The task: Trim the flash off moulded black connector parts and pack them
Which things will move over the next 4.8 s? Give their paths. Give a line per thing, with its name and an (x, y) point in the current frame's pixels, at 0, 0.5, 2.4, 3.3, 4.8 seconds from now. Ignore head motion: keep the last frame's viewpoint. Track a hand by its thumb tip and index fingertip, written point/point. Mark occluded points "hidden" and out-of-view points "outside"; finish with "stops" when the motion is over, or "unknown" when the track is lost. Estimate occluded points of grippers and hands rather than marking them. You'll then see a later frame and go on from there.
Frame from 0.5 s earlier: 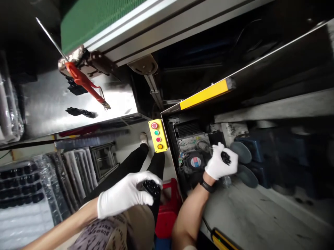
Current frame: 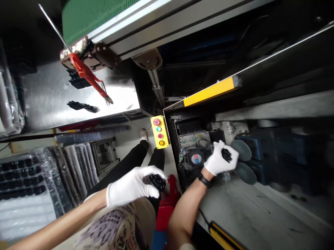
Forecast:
black moulded connector part: (157, 182) (154, 177) (160, 171) (160, 166) (38, 86)
black moulded connector part: (226, 155) (228, 156) (227, 156) hidden (35, 80)
left hand: (162, 199)/(165, 182) (159, 193)/(161, 177) (162, 183)/(168, 169) (162, 179)/(167, 167) (35, 88)/(35, 85)

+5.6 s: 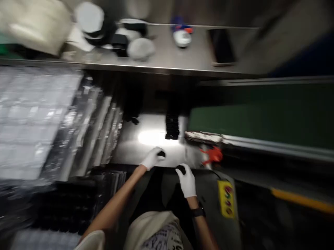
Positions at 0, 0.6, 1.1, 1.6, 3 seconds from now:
black moulded connector part: (184, 174) outside outside outside hidden
black moulded connector part: (181, 169) outside hidden hidden hidden
right hand: (179, 169)/(180, 166) outside outside outside outside

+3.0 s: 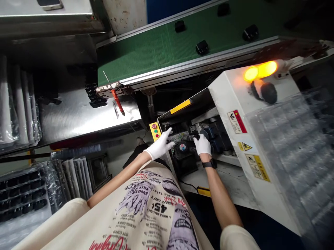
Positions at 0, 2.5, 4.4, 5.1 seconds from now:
black moulded connector part: hidden hidden (24, 100) (45, 117)
black moulded connector part: hidden hidden (53, 105) (61, 111)
left hand: (173, 144)/(172, 128) (133, 136)/(132, 130) (20, 91)/(26, 92) (42, 109)/(51, 112)
right hand: (195, 139)/(198, 137) (190, 125)/(191, 131) (47, 103)/(54, 102) (51, 105)/(63, 109)

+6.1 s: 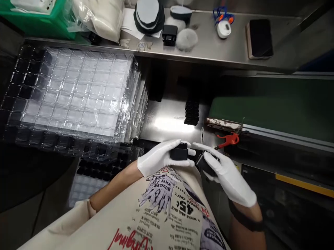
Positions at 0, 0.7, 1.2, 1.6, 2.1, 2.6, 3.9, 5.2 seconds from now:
black moulded connector part: (179, 153) (184, 157) (185, 154) (183, 156) (185, 163) (187, 162) (186, 158) (186, 156)
black moulded connector part: (209, 164) (227, 167) (227, 171) (227, 167) (204, 167) (205, 165) (212, 167) (209, 184)
left hand: (181, 139)/(192, 146) (189, 143)/(199, 144) (194, 141)/(199, 143) (190, 142)/(197, 145) (191, 152)/(201, 156) (190, 146)/(204, 154) (190, 138)/(203, 152) (192, 138)/(195, 153)
right hand: (202, 152)/(194, 145) (215, 162)/(209, 157) (210, 161)/(207, 161) (210, 155)/(206, 151) (219, 152)/(192, 150) (225, 150)/(192, 148) (213, 148)/(205, 162) (207, 161)/(202, 175)

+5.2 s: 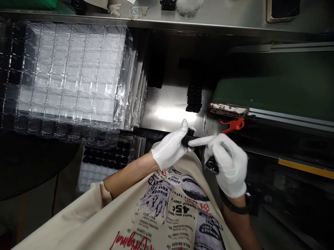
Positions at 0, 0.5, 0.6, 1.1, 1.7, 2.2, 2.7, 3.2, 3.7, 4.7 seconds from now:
black moulded connector part: (188, 138) (190, 140) (191, 139) (191, 139) (196, 147) (194, 149) (192, 147) (190, 146) (191, 143) (186, 138)
black moulded connector part: (212, 165) (218, 167) (218, 168) (216, 169) (224, 166) (214, 173) (209, 174) (206, 172) (199, 166) (194, 160)
left hand: (194, 118)/(197, 135) (198, 118)/(199, 137) (199, 118)/(200, 137) (198, 119)/(201, 135) (203, 115)/(202, 144) (199, 118)/(202, 148) (196, 121)/(199, 143) (197, 119)/(198, 141) unknown
right hand: (212, 141)/(206, 156) (214, 145)/(204, 155) (215, 146)/(203, 151) (213, 151)/(208, 163) (207, 154)/(207, 164) (206, 147)/(205, 166) (199, 155)/(201, 168) (199, 154)/(199, 167) (193, 152)/(201, 160) (187, 146)/(195, 150)

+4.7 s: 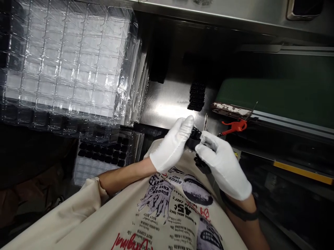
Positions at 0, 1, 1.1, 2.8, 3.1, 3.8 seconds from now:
black moulded connector part: (202, 162) (205, 161) (210, 162) hidden hidden (174, 121)
left hand: (198, 115)/(196, 131) (199, 114)/(202, 138) (202, 116)/(204, 141) unknown
right hand: (194, 147)/(202, 151) (196, 139)/(205, 156) (200, 137)/(204, 158) unknown

